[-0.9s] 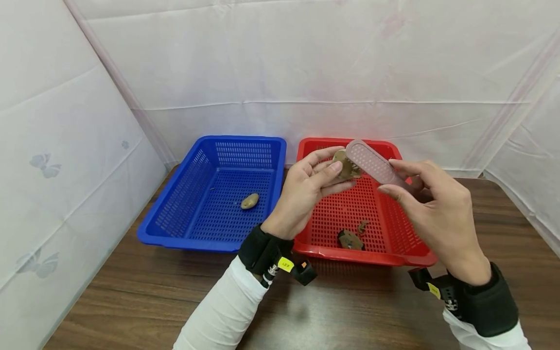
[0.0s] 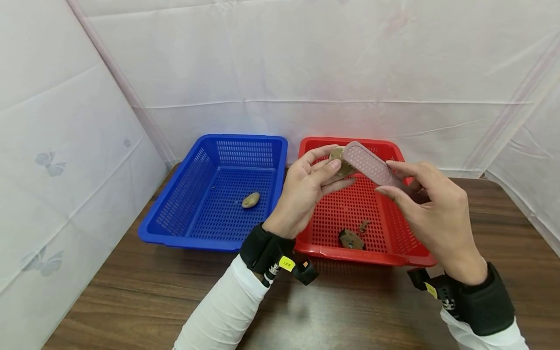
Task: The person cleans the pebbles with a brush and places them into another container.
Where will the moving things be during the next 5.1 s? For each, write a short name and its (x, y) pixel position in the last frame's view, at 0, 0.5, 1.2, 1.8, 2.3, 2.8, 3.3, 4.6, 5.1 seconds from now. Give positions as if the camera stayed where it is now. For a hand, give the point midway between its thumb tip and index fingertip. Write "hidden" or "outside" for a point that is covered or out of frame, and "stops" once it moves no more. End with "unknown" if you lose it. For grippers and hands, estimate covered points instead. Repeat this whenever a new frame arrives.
pale gray-green round pebble: (341, 162) (345, 163) (345, 163) (332, 158) (351, 162) (348, 169) (345, 170) (350, 167) (353, 170)
pink scrub brush: (375, 168) (378, 165) (379, 164) (364, 170) (395, 156) (374, 165) (370, 167) (384, 161) (384, 162)
left hand: (332, 155) (333, 155) (331, 155) (328, 153) (337, 155) (340, 160) stops
right hand: (379, 178) (382, 174) (381, 172) (372, 178) (395, 166) (379, 175) (377, 177) (382, 171) (385, 170)

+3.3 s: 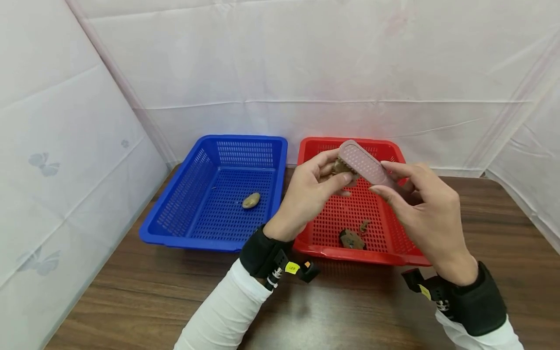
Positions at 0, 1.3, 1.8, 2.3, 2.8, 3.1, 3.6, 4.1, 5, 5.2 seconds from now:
pink scrub brush: (370, 167) (384, 161) (383, 162) (383, 162) (374, 166) (388, 157) (381, 163) (376, 165) (380, 164) (383, 162)
right hand: (377, 177) (382, 171) (385, 170) (386, 171) (380, 175) (388, 169) (386, 172) (383, 175) (385, 174) (385, 171)

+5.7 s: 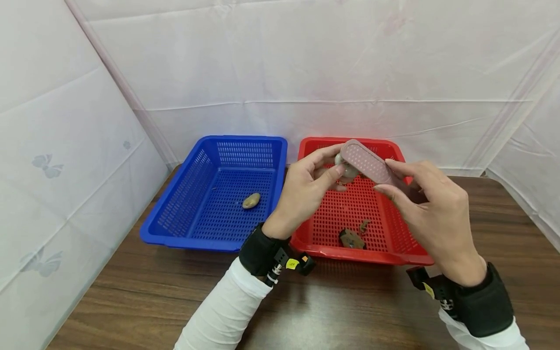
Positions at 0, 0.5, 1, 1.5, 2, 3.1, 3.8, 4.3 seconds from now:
pink scrub brush: (372, 165) (381, 163) (382, 162) (371, 167) (374, 167) (384, 160) (379, 161) (375, 163)
left hand: (338, 157) (340, 159) (342, 162) (342, 162) (336, 156) (338, 156) (346, 165) (347, 167)

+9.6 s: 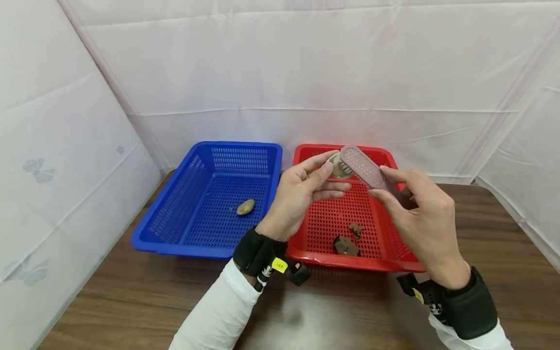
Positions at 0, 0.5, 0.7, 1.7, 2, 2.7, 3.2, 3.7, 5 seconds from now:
pink scrub brush: (369, 172) (376, 167) (364, 172) (383, 163) (368, 172) (363, 171) (378, 166) (368, 170) (381, 163)
right hand: (373, 182) (378, 178) (371, 184) (381, 176) (374, 182) (367, 183) (379, 179) (371, 181) (381, 175)

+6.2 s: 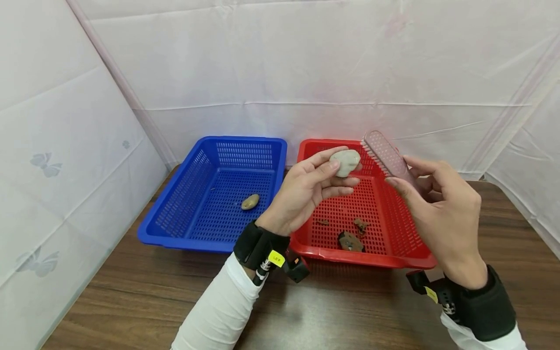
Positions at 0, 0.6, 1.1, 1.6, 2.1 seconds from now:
pink scrub brush: (389, 158) (373, 169) (378, 168) (386, 162) hidden

